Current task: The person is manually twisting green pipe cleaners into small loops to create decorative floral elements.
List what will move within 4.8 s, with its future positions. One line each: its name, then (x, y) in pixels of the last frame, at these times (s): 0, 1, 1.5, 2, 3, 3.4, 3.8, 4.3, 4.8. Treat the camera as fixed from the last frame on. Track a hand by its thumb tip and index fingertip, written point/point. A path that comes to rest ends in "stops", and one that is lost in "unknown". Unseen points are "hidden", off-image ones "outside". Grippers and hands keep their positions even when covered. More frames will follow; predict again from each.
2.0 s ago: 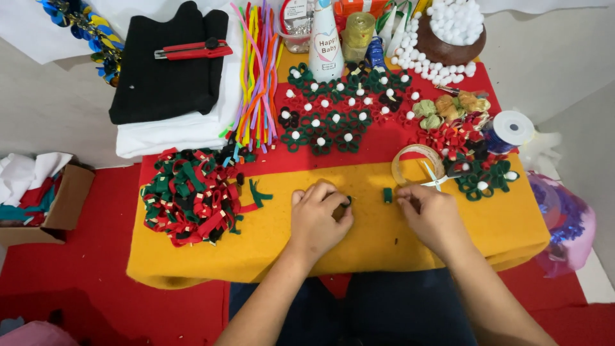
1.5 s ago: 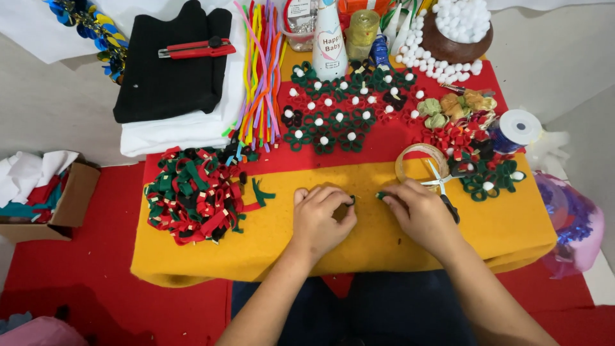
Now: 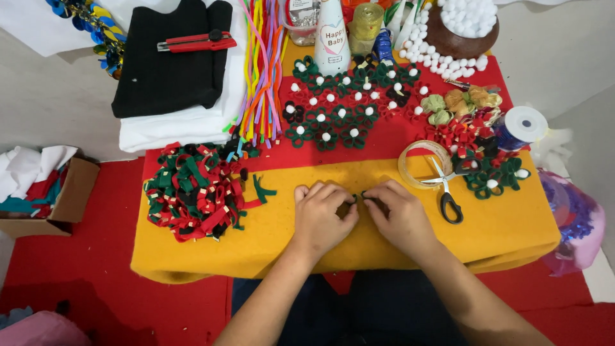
left hand: (352, 205)/(352, 203) (354, 205)/(353, 203) (353, 205)/(354, 201) (352, 205)/(353, 198) (353, 200)/(350, 187) (352, 200)/(351, 187) (352, 205)/(348, 184) (352, 206)/(349, 194) (351, 207)/(350, 194)

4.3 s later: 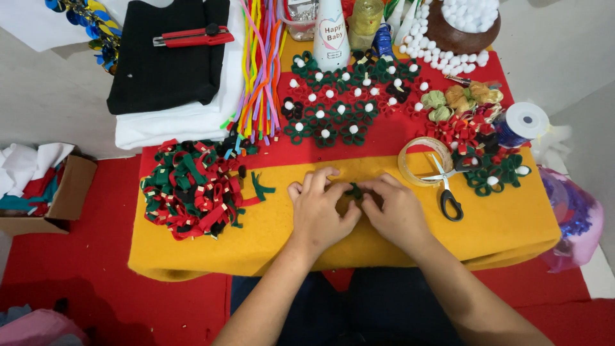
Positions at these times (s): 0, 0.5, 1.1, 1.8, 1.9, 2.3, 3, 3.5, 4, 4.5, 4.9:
left hand: (351, 204)/(348, 192) (350, 205)/(349, 192) (349, 203)/(348, 187) (349, 207)/(349, 186) (350, 207)/(348, 183) (350, 198)/(351, 190) (351, 197)/(347, 181) (345, 196)/(346, 171) (345, 194)/(344, 168) (343, 196)/(347, 190) (344, 198)/(347, 189)

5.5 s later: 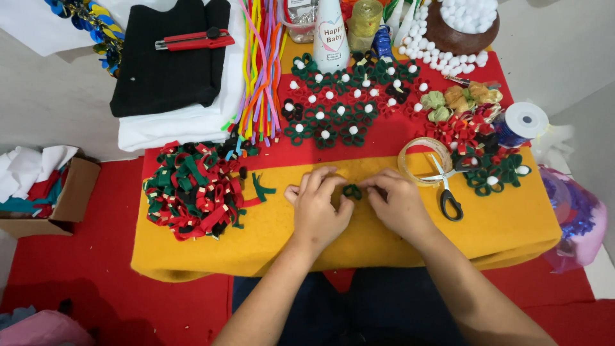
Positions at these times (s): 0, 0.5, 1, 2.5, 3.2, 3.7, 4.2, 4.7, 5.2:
left hand: (343, 199)/(345, 187) (343, 194)/(345, 187) (343, 190)/(346, 189) (347, 201)/(349, 199) (338, 200)/(336, 177) (349, 209)/(344, 179) (344, 206)/(343, 178) (344, 204)/(343, 178) (347, 204)/(348, 188)
right hand: (370, 189)/(361, 187) (366, 190)/(357, 187) (365, 190)/(358, 187) (359, 203)/(356, 199) (362, 200)/(361, 195) (356, 203)/(354, 199) (362, 199)/(359, 192) (354, 200)/(352, 194) (357, 196)/(357, 196)

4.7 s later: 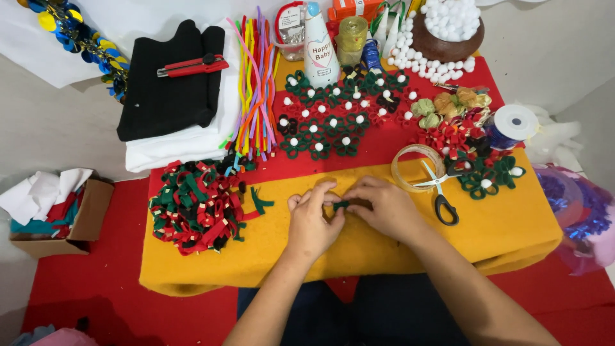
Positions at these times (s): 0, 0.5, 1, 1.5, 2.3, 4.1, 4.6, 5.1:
left hand: (340, 212)/(337, 186) (342, 212)/(342, 197) (341, 213)/(339, 209) (343, 214)/(339, 195) (341, 208)/(341, 205) (335, 202)/(341, 196) (331, 200)/(333, 190) (256, 192)/(250, 189)

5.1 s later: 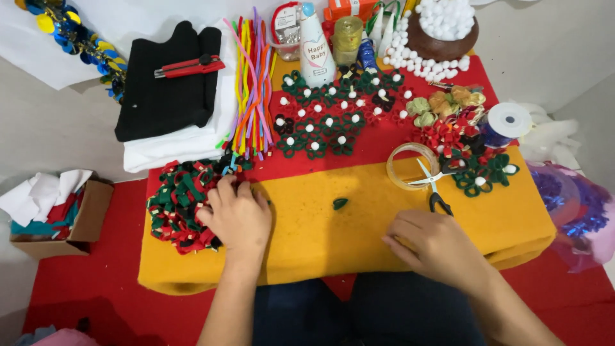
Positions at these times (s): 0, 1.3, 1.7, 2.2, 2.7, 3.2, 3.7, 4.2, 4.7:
green strip with tape: hidden hidden hidden hidden (150, 176) (133, 191) (134, 183) (167, 196) (307, 238)
left hand: (253, 190)/(247, 187) (267, 191)/(263, 182) (254, 191)/(254, 190) (180, 181)/(176, 186) (148, 182)/(147, 178) (146, 201)/(147, 188) (173, 198)/(144, 178) (173, 197)/(171, 168) (310, 240)/(308, 219)
right hand: (384, 237)/(395, 241) (556, 158)/(565, 170) (560, 157)/(551, 182) (555, 164)/(546, 160) (549, 164)/(541, 160) (536, 163)/(531, 163) (527, 163)/(521, 162) (525, 162)/(522, 162) (399, 224)/(393, 215)

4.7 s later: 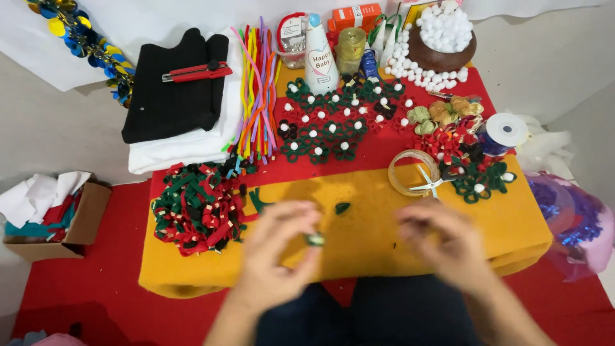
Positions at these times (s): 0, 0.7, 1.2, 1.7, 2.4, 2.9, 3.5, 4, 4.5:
green strip with tape: (314, 239) (331, 231) hidden hidden hidden hidden hidden hidden hidden
flat green strip: hidden hidden hidden hidden (155, 203) (157, 168) (240, 188) (312, 204) (345, 224)
small piece of tape: hidden hidden hidden hidden hidden hidden (523, 141) (470, 157) (376, 266)
left hand: (317, 241)/(316, 220) (340, 230)/(333, 214) (162, 199)/(159, 199) (172, 197)/(163, 185) (168, 189)/(164, 193) (139, 176)/(150, 175) (202, 195)/(205, 204) (315, 219)/(321, 199) (341, 236)/(332, 192)
right hand: (402, 227)/(396, 218) (365, 253)/(360, 238) (371, 241)/(365, 232) (369, 239)/(364, 231) (599, 178)/(606, 174) (535, 158)/(546, 151) (534, 143)/(531, 144) (476, 158)/(482, 150) (378, 267)/(353, 234)

